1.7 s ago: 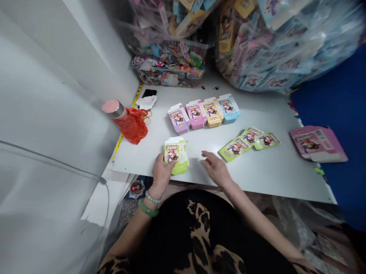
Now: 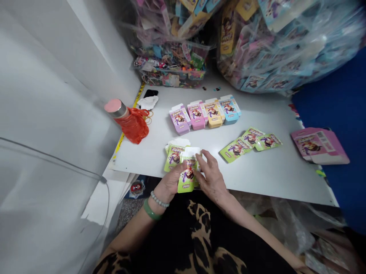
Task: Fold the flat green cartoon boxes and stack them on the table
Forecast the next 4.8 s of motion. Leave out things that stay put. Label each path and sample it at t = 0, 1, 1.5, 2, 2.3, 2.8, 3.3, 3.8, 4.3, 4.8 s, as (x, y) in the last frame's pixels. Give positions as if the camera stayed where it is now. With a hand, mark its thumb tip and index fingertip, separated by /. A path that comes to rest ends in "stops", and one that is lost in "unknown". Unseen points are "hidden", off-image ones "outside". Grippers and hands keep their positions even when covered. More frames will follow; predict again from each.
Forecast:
green cartoon box: (189, 172) (194, 188) (195, 175) (201, 174) (197, 187) (202, 181) (200, 181) (197, 182) (198, 180) (242, 152)
left hand: (188, 163)/(197, 162) (196, 176)/(207, 180) (200, 167)/(197, 162) (196, 170)/(191, 157) (198, 175)/(193, 174) (200, 175)/(198, 164) (200, 171)/(200, 164) (199, 173)/(198, 164) (196, 169)/(195, 158) (167, 152)/(168, 150)
right hand: (196, 170)/(195, 155) (197, 174)/(198, 174) (203, 171)/(199, 160) (205, 168)/(205, 158) (202, 178)/(208, 179) (208, 170)/(210, 167) (205, 166)/(204, 165) (205, 171)/(198, 169) (204, 171)/(201, 164) (249, 142)/(245, 140)

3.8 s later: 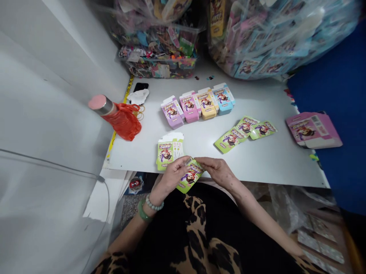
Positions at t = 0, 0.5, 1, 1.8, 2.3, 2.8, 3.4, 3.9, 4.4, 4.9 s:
green cartoon box: (190, 176) (190, 174) (235, 143) hidden hidden hidden hidden (251, 155) stops
black smartphone: (141, 88) (141, 88) (141, 88) (141, 88) (135, 97) (139, 98) (151, 127) (156, 152) (159, 156) (159, 156)
crumpled white cloth: (138, 97) (138, 97) (138, 97) (141, 105) (142, 110) stops
left hand: (192, 167)/(192, 158) (189, 163)/(189, 152) (159, 148)/(160, 146) (151, 153)/(155, 156) (152, 154)/(156, 157) (151, 154)/(155, 156) (142, 154)/(144, 151) (142, 154)/(151, 148) (142, 156)/(154, 148) (143, 155)/(153, 150)
right hand: (198, 165)/(191, 163) (197, 164)/(195, 158) (242, 133)/(238, 130) unknown

